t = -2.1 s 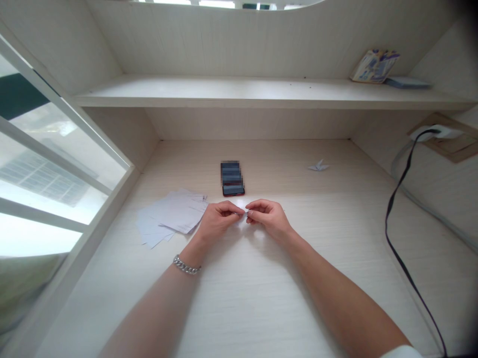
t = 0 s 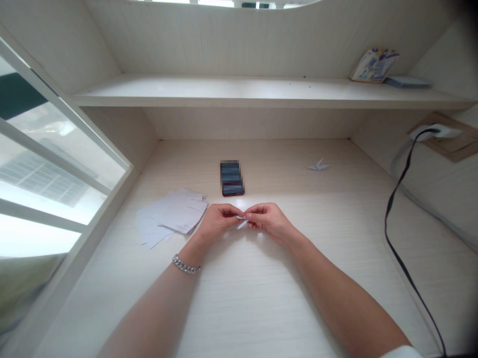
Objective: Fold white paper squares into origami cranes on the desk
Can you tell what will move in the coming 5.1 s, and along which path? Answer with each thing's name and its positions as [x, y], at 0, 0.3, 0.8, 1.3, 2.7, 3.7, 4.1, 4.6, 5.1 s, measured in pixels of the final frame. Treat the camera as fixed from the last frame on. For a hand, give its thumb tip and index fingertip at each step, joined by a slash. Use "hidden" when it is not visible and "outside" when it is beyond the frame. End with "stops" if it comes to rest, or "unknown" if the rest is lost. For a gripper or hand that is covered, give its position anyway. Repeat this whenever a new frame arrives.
left hand: [244, 219]/[245, 216] [238, 215]/[244, 210] [243, 210]/[243, 207] [240, 216]/[244, 213] [242, 212]/[239, 204] [241, 210]/[235, 204] [241, 211]/[236, 205] [242, 213]/[242, 205] [245, 211]/[245, 214]

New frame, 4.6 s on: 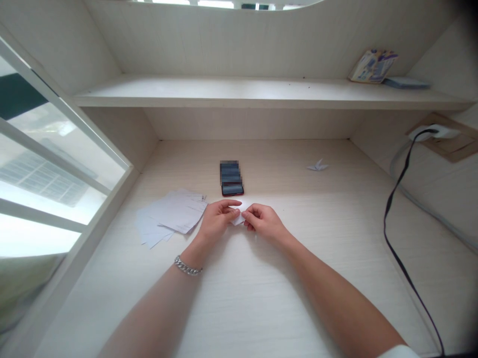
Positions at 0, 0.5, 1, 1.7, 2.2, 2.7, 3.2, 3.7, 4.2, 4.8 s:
partly folded white origami paper: [239, 218] [243, 216] [243, 221] [241, 209] [245, 220] [252, 211] [249, 212] [248, 212] [248, 210] [243, 203]
left hand: [242, 213]/[242, 205] [245, 211]/[244, 214] [243, 215]/[244, 218] [238, 205]/[238, 206] [242, 218]/[245, 220] [241, 214]/[244, 215] [247, 213]/[248, 218] [248, 214]/[249, 214] [247, 214]/[250, 210] [242, 206]/[243, 214]
right hand: [243, 214]/[246, 222] [247, 211]/[247, 219] [249, 217]/[250, 223] [249, 208]/[248, 210] [249, 210]/[250, 214] [260, 201]/[261, 204] [255, 199]/[251, 206] [255, 198]/[252, 210] [253, 201]/[247, 206] [246, 211]/[246, 197]

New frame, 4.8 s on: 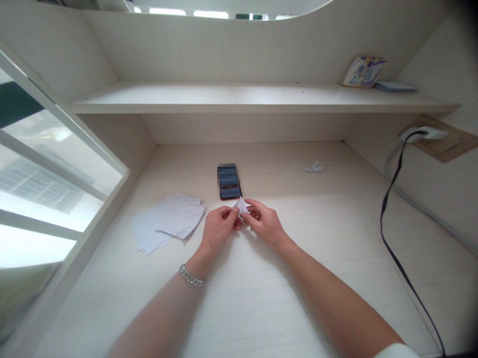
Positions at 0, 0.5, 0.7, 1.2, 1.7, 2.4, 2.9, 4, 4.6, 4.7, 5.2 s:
partly folded white origami paper: [241, 207] [243, 210] [243, 214] [243, 214] [239, 212] [246, 208] [244, 210] [248, 219] [242, 215] stops
left hand: [240, 210]/[241, 218] [241, 208]/[243, 212] [243, 211]/[244, 216] [242, 210]/[244, 213] [238, 208]/[239, 210] [246, 217]/[242, 201] [244, 218]/[244, 203] [242, 220]/[246, 214] [247, 216]/[248, 211] stops
right hand: [244, 214]/[244, 201] [249, 207]/[245, 210] [247, 208]/[248, 209] [250, 210]/[246, 211] [248, 213]/[242, 210] [250, 206]/[250, 213] [249, 207]/[241, 212] [249, 211]/[249, 209] [247, 214]/[247, 212] [246, 215]/[245, 210] [249, 212]/[247, 210]

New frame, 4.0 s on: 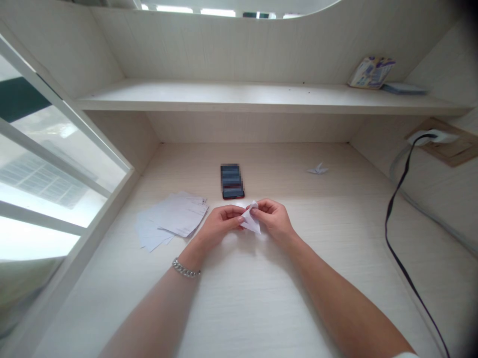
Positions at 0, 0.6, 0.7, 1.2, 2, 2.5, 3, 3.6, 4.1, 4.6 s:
partly folded white origami paper: [251, 219] [245, 215] [243, 214] [242, 214] [243, 217] [239, 213] stops
right hand: [252, 211]/[252, 209] [249, 214]/[250, 211] [249, 215]/[248, 210] [252, 212]/[250, 210] [250, 213]/[244, 211] [250, 210]/[246, 209] [247, 217]/[244, 217] [246, 216]/[243, 217] [243, 219]/[245, 219] [244, 220]/[245, 217]

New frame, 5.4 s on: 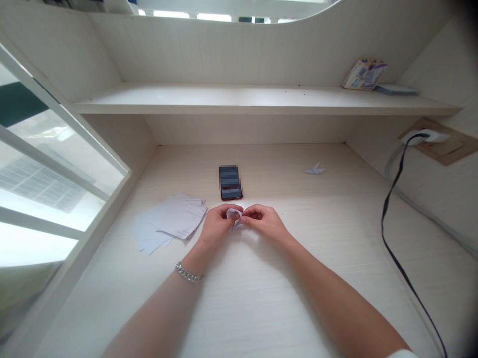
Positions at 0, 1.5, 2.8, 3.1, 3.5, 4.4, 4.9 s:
left hand: [241, 214]/[242, 211] [241, 218]/[244, 209] [244, 222]/[248, 223] [244, 224]/[247, 225] [243, 226]/[247, 226] [241, 217]/[244, 206] [242, 216]/[244, 202]

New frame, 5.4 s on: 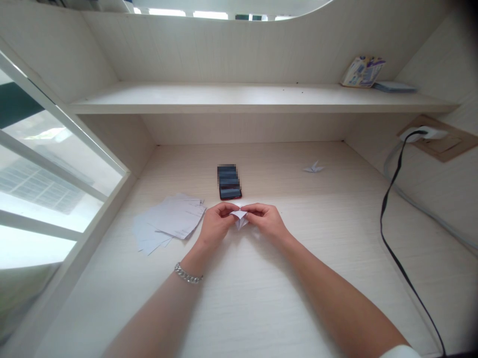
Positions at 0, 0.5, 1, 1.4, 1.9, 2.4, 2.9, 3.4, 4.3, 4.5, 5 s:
left hand: [238, 218]/[239, 209] [240, 215]/[240, 209] [241, 214]/[241, 209] [240, 211]/[243, 210] [239, 211]/[246, 210] [239, 210]/[243, 208] [241, 213]/[240, 212] [237, 207]/[242, 207] [243, 214]/[243, 210] stops

